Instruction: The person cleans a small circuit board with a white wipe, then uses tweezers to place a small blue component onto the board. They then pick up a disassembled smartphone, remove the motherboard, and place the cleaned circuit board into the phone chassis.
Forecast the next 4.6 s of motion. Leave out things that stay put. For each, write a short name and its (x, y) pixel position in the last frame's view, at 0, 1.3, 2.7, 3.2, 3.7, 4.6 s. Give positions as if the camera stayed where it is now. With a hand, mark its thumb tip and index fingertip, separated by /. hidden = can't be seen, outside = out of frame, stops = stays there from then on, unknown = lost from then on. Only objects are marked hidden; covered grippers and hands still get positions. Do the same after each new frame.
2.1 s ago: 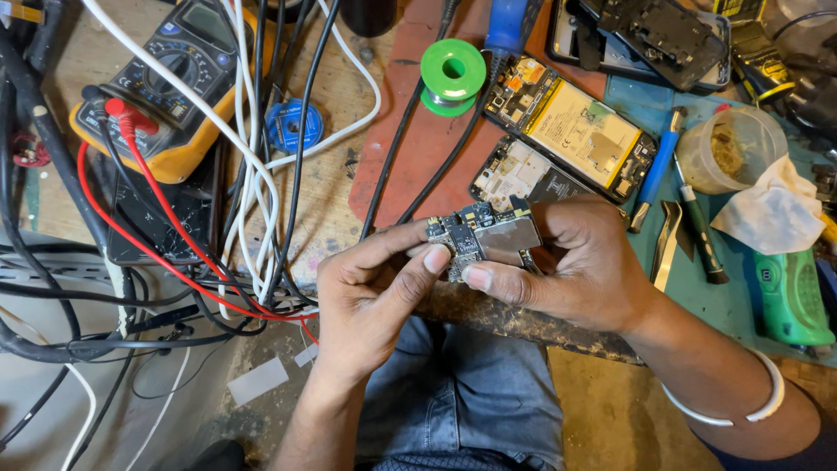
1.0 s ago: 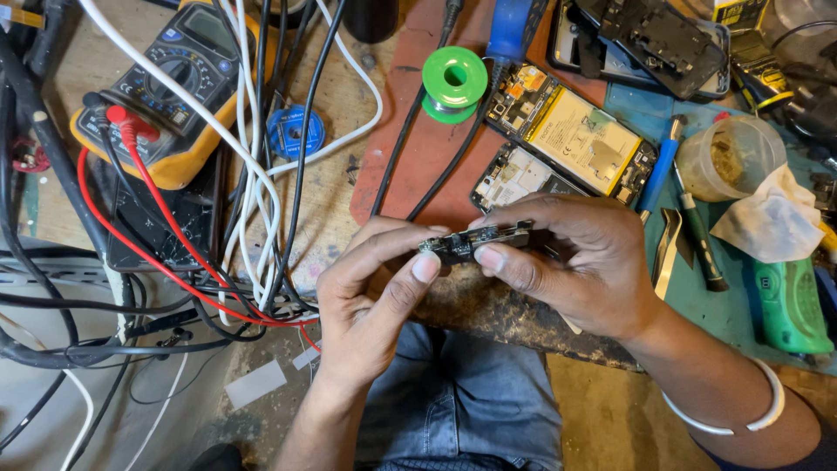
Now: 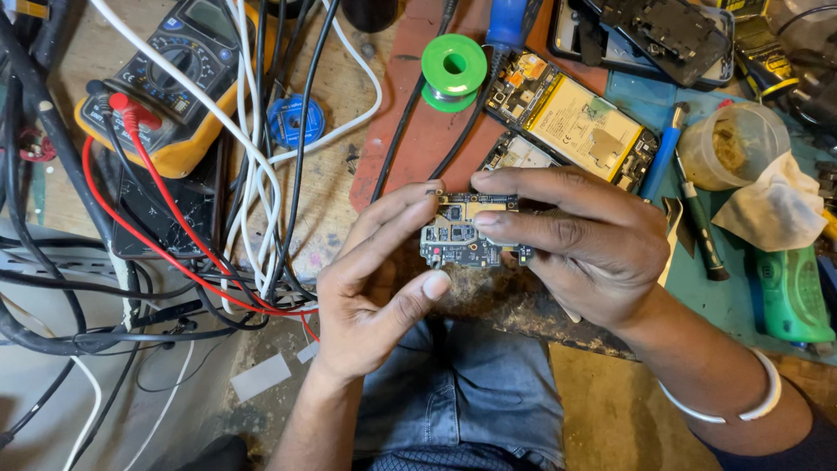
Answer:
small circuit board: (471, 230) (438, 248) (626, 75) (624, 79) (613, 83) (488, 179)
long straight metal tweezers: (570, 313) (570, 313) (528, 259) (467, 263) (442, 242) (383, 200)
left hand: (438, 285)/(426, 208) (443, 308)/(381, 173) (550, 338)/(562, 292) (482, 281)/(482, 256) (434, 270)/(438, 235) (387, 196)/(360, 161)
right hand: (516, 234)/(489, 217) (478, 292)/(476, 245) (676, 83)/(673, 53) (674, 80)/(674, 48) (663, 82)/(663, 50) (520, 177)/(524, 148)

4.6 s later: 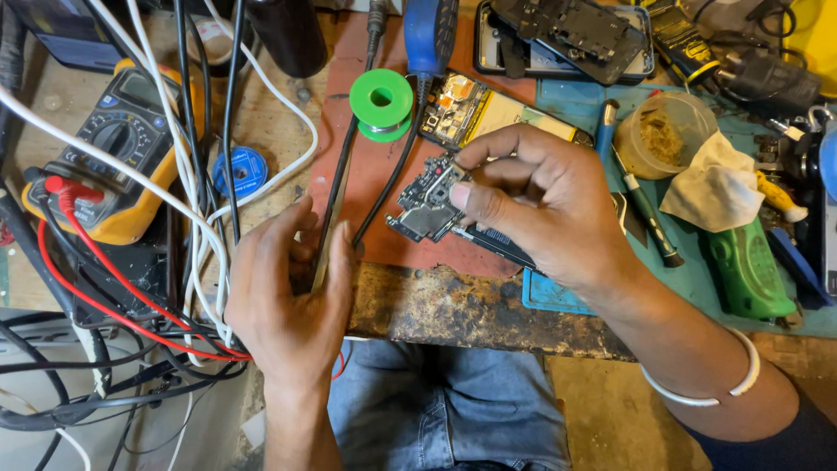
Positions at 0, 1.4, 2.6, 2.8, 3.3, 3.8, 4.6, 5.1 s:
small circuit board: (432, 200) (417, 222) (414, 223) (413, 225) (477, 251) (554, 191) (516, 239) (596, 160)
phone chassis with black battery: (494, 235) (494, 235) (494, 235) (494, 235) (494, 235) (494, 235) (448, 244) (437, 259)
left hand: (338, 229)/(303, 201) (422, 263)/(365, 214) (418, 262)/(365, 216) (416, 262)/(361, 215) (472, 298)/(424, 231) (465, 316)/(442, 280) (460, 280)/(392, 211) (436, 289)/(425, 240)
right hand: (460, 194)/(463, 166) outside outside/(831, 284) outside/(826, 213) (513, 264)/(513, 261) (565, 202)/(589, 201) (543, 246)/(533, 253) (597, 205)/(617, 170)

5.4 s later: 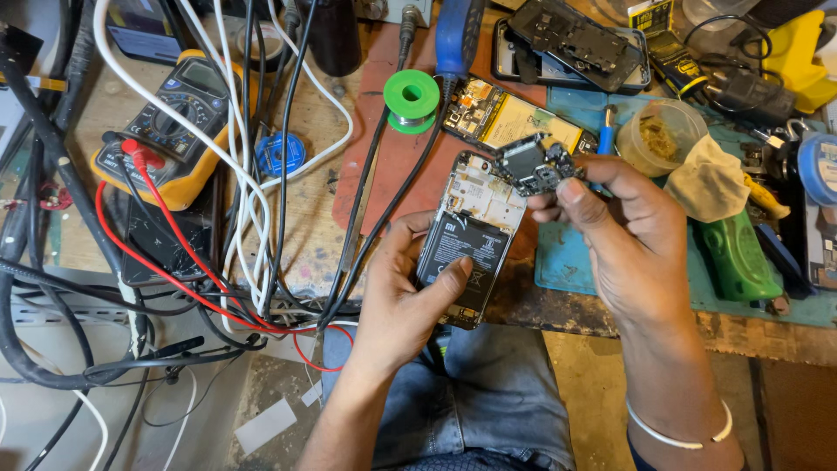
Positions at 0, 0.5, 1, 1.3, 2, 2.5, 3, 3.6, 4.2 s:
small circuit board: (536, 165) (507, 193) (504, 198) (503, 199) (500, 201) (502, 200) (494, 200) (530, 178) (474, 219)
phone chassis with black battery: (471, 238) (472, 241) (473, 244) (473, 244) (474, 245) (476, 246) (473, 249) (459, 269) (460, 269)
left hand: (468, 263)/(453, 223) (469, 270)/(456, 225) (470, 273)/(456, 225) (470, 274)/(456, 229) (472, 277)/(458, 232) (473, 276)/(455, 231) (471, 279)/(454, 226) (438, 229)/(448, 239) (451, 237)/(452, 231)
right hand: (573, 193)/(563, 180) (547, 219)/(552, 183) (546, 218)/(547, 183) (543, 215)/(543, 184) (544, 213)/(539, 183) (548, 210)/(543, 182) (530, 218)/(527, 180) (559, 209)/(576, 183) (520, 234)/(536, 210)

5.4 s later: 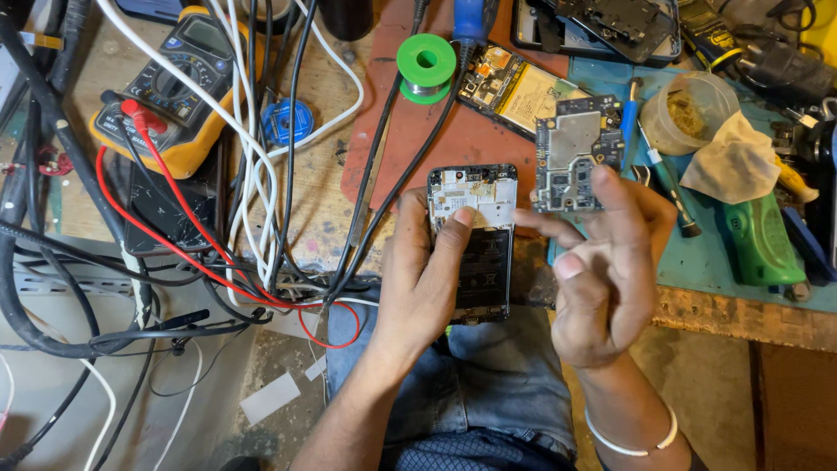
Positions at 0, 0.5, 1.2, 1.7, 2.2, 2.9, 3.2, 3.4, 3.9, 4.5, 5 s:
small circuit board: (577, 154) (513, 193) (544, 208) (581, 194) (583, 194) (581, 184) (562, 169) (561, 178) (573, 189) (584, 278) (593, 215)
phone chassis with black battery: (472, 243) (475, 246) (462, 241) (465, 242) (470, 246) (469, 244) (472, 245) (471, 243) (464, 242) (437, 227) (461, 246)
left hand: (461, 212)/(459, 208) (469, 213)/(457, 213) (449, 209)/(449, 190) (451, 211)/(451, 198) (443, 201)/(460, 210) (440, 211)/(459, 211) (449, 216)/(460, 209) (449, 213)/(458, 209) (435, 214)/(450, 212) (387, 196)/(404, 185) (426, 204)/(448, 194)
right hand: (579, 248)/(597, 175) (538, 264)/(556, 190) (519, 260)/(583, 197) (593, 231)/(625, 177) (623, 240)/(583, 210) (580, 204)/(569, 183) (518, 222)/(554, 158) (513, 232)/(553, 160) (532, 236)/(580, 171) (545, 314)/(618, 251) (550, 259)/(637, 205)

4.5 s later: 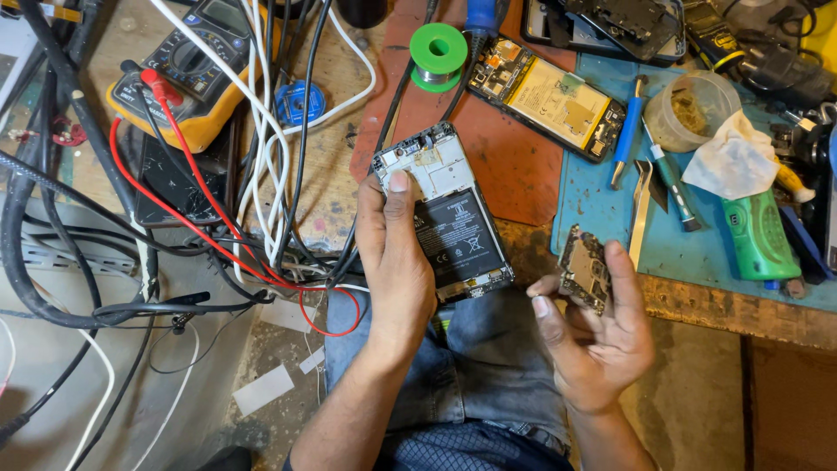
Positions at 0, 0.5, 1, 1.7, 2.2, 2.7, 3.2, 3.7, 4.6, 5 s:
small circuit board: (585, 270) (595, 208) (530, 201) (764, 226) (507, 181) (487, 161) (484, 185) (486, 191) (491, 202) (488, 207)
phone chassis with black battery: (442, 213) (466, 232) (457, 249) (448, 228) (462, 243) (480, 223) stops
left hand: (395, 179)/(412, 171) (432, 189)/(454, 181) (402, 207)/(426, 189) (412, 190)/(423, 176) (447, 216)/(448, 185) (471, 197)/(469, 159) (471, 214)/(463, 153) (472, 213)/(464, 152) (466, 237)/(435, 145) (469, 237)/(468, 177)
right hand: (545, 305)/(618, 244) (552, 251)/(639, 198) (498, 273)/(539, 192) (759, 278)/(763, 204) (521, 203)/(564, 139) (530, 168)/(539, 139) (532, 190)/(539, 165) (532, 195)/(537, 174) (533, 212)/(548, 179) (533, 212)/(542, 182)

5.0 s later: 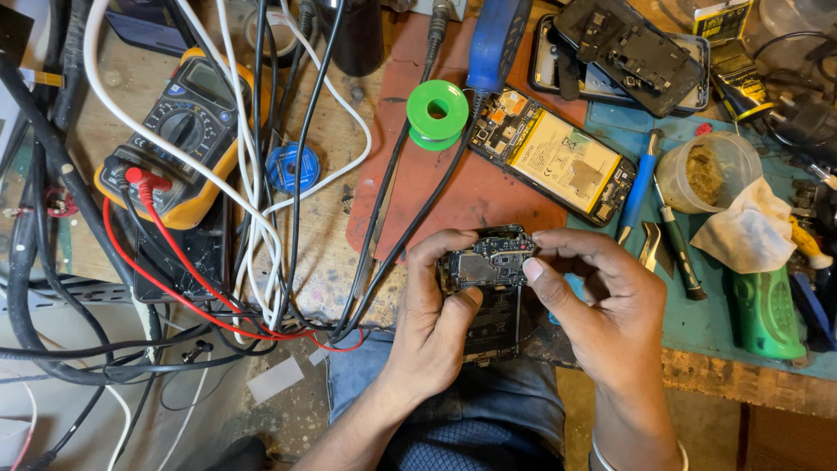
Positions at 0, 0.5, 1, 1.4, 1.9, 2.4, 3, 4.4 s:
left hand: (467, 296)/(467, 239) (466, 288)/(452, 253) (466, 291)/(442, 237) (465, 295)/(412, 201) (465, 294)/(415, 203) (469, 297)/(429, 208) (471, 298)/(435, 209) (470, 307)/(452, 222)

